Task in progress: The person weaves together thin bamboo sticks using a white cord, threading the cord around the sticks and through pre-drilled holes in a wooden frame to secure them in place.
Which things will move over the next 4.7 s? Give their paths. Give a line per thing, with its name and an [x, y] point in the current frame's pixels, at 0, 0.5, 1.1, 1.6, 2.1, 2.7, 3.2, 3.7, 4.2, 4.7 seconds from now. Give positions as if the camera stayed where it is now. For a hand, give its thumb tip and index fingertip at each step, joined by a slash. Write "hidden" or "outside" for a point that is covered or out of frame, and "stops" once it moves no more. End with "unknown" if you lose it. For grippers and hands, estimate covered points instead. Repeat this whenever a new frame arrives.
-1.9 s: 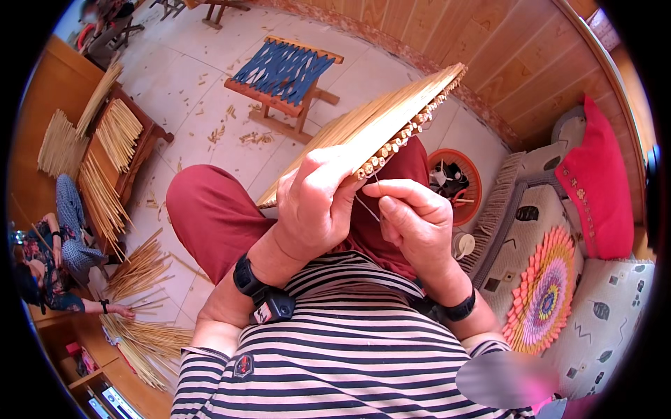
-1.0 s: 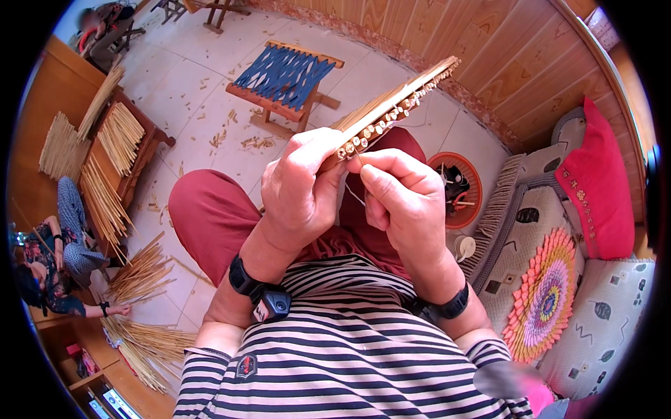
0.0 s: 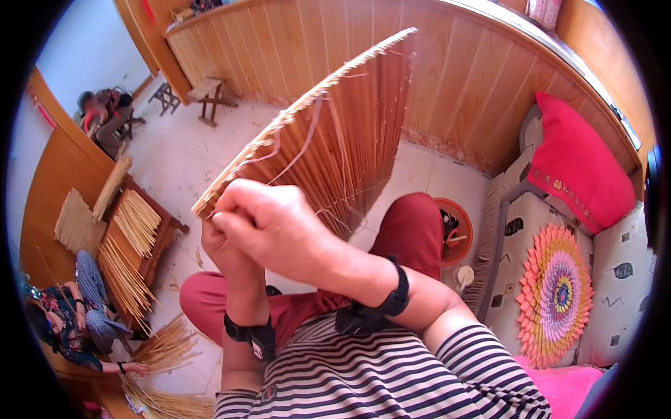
bamboo stick mat: [335, 147] [234, 138] [258, 179] [295, 202] [297, 202] [300, 205] [299, 202] [294, 203] [294, 205] [285, 208]
white cord: [304, 145] [212, 181] [298, 194] [351, 203] [348, 205] [351, 204] [350, 208] [350, 200] [348, 203] [322, 244]
left hand: [243, 207]/[235, 189] [167, 254]/[174, 245] [284, 210]/[284, 202] [328, 269]/[327, 262] [307, 240]/[317, 242] [314, 240]/[323, 240] [313, 237]/[321, 237] [310, 238]/[316, 238] [313, 239]/[319, 238] [308, 245]/[309, 242]
right hand: [221, 216]/[225, 215] [125, 268]/[136, 262] [312, 219]/[309, 224] [342, 243]/[341, 246] [325, 247]/[322, 250] [327, 246]/[326, 250] [326, 242]/[326, 246] [321, 239]/[332, 235] [324, 242]/[334, 238] [323, 230]/[319, 224]

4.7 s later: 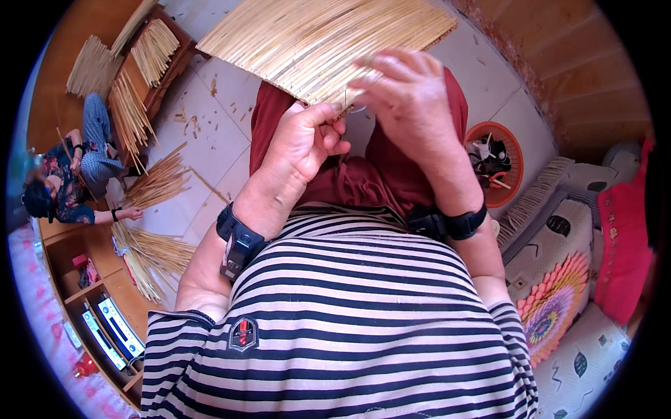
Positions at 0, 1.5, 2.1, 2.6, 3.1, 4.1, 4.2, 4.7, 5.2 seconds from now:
bamboo stick mat: [320, 42] [302, 42] [291, 42] [301, 45] [305, 45] [328, 24] [329, 24] [347, 40] [347, 40]
white cord: [356, 108] outside [298, 95] [345, 85] [391, 109] [410, 123] [414, 127] [354, 89] [350, 85]
left hand: [336, 102]/[339, 98] [276, 96]/[289, 94] [278, 94]/[294, 107] [288, 94]/[303, 111] [296, 99]/[304, 118] [301, 149]/[309, 144] [312, 138]/[318, 136] [341, 119]/[343, 114] [280, 89]/[286, 94]

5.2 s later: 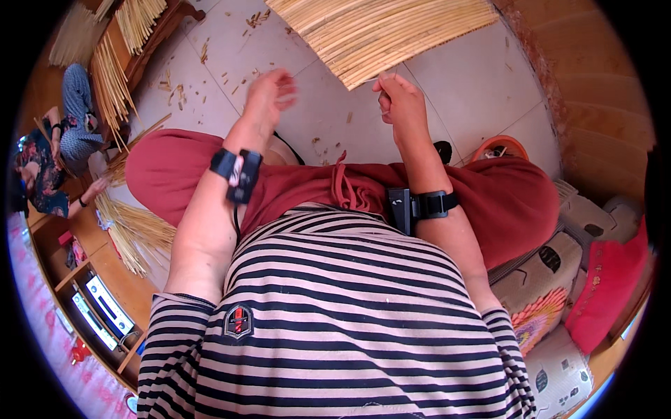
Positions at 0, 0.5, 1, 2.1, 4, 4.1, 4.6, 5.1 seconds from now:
bamboo stick mat: [377, 29] [373, 27] [379, 29] [381, 30] [377, 30] [377, 30] [380, 28] outside
white cord: [371, 81] [368, 80] [362, 79] [400, 69] [355, 105] [357, 111] [382, 110] outside
left hand: [282, 68]/[288, 73] [351, 75]/[356, 85] [346, 78]/[345, 87] [347, 76]/[346, 78] [348, 78]/[347, 82] [348, 77]/[348, 82] [334, 82]/[318, 43] outside
right hand: [381, 75]/[377, 89] [379, 75]/[375, 91] [485, 71]/[499, 60] [435, 69]/[432, 64] [355, 85]/[361, 98] [357, 84]/[363, 98] [375, 81]/[379, 92] [440, 0]/[438, 29]

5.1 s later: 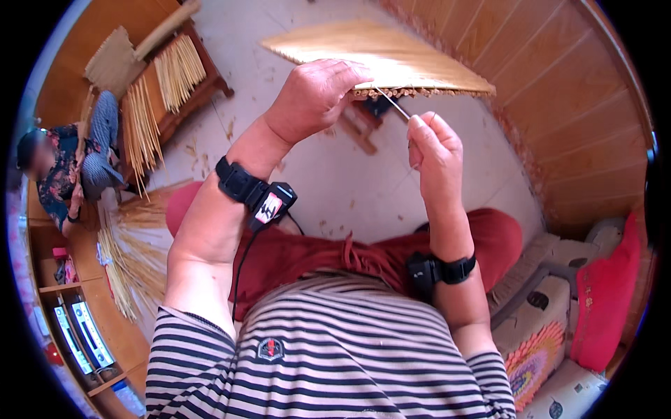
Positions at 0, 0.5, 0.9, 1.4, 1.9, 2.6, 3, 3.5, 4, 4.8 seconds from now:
bamboo stick mat: [388, 61] outside [207, 55] hidden [336, 241] [351, 239] [359, 233] [320, 206] [343, 57] [376, 110]
white cord: [392, 103] [579, 26] hidden hidden [404, 206] [386, 213] [393, 208] [387, 108] [493, 128] [356, 185]
metal needle: hidden hidden hidden hidden hidden [454, 30] [426, 65] [475, 111] hidden hidden
right hand: [416, 116]/[414, 136] [544, 338]/[538, 298] unknown

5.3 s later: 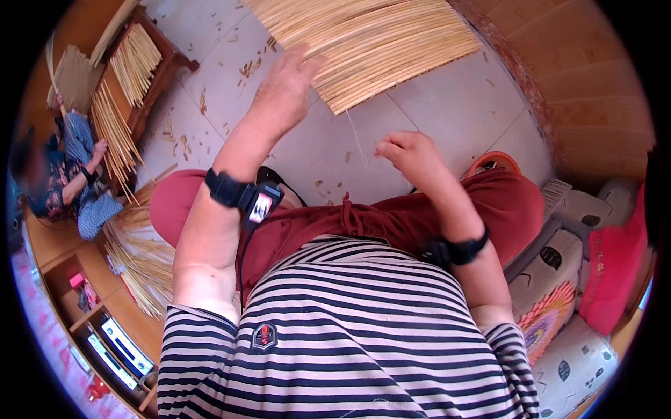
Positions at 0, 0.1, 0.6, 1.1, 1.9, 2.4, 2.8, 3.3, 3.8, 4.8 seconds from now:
bamboo stick mat: [362, 42] [359, 40] [363, 29] [400, 18] [330, 112] [338, 104] [364, 121] [370, 105] [357, 76] [473, 128]
white cord: [356, 136] [350, 121] hidden hidden [477, 87] [499, 110] [476, 78] [520, 149] [508, 71] [528, 158]
left hand: [296, 81]/[323, 54] [287, 69]/[309, 43] [309, 93]/[334, 70] [455, 88]/[465, 94] [273, 72]/[278, 37] [345, 45]/outside [436, 55]/[431, 12] [419, 48]/[430, 24] [392, 11]/outside [444, 152]/[480, 128]
right hand: [377, 147]/[380, 153] [353, 129]/[355, 135] [368, 108]/[367, 117] [416, 128]/[413, 127] [485, 136]/[481, 130] [586, 261]/[590, 246] [496, 102]/[485, 79] [474, 83]/[461, 117] [559, 128]/[553, 110] [543, 152]/[528, 142]

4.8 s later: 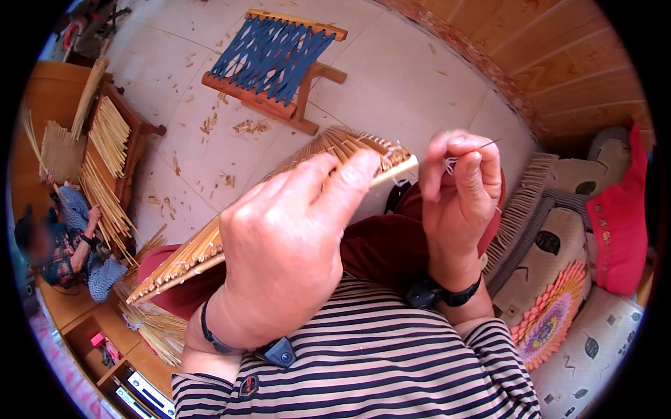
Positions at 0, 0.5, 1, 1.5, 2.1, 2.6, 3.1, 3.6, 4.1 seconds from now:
bamboo stick mat: [341, 162] [246, 132] [242, 135] [242, 132] [245, 132] [244, 132] [264, 148] [265, 155] [269, 154]
white cord: [451, 164] [322, 52] [307, 74] [306, 74] [306, 75] [307, 73] [310, 80] [316, 86] [310, 85]
metal needle: [488, 145] hidden hidden hidden hidden hidden [324, 82] [326, 83] [319, 78]
left hand: [328, 193]/[363, 155] [264, 58]/[277, 33] [261, 54]/[280, 24] [255, 58]/[279, 25] [254, 57]/[279, 26] [262, 55]/[280, 26] [277, 69]/[290, 38] [284, 79]/[295, 42] [279, 78]/[295, 45]
right hand: [470, 151]/[447, 144] [337, 79]/[338, 79] [322, 96]/[310, 58] [320, 98]/[305, 57] [318, 97]/[304, 56] [319, 97]/[307, 55] [337, 100]/[318, 70] [339, 110]/[326, 99] [335, 99]/[322, 88]

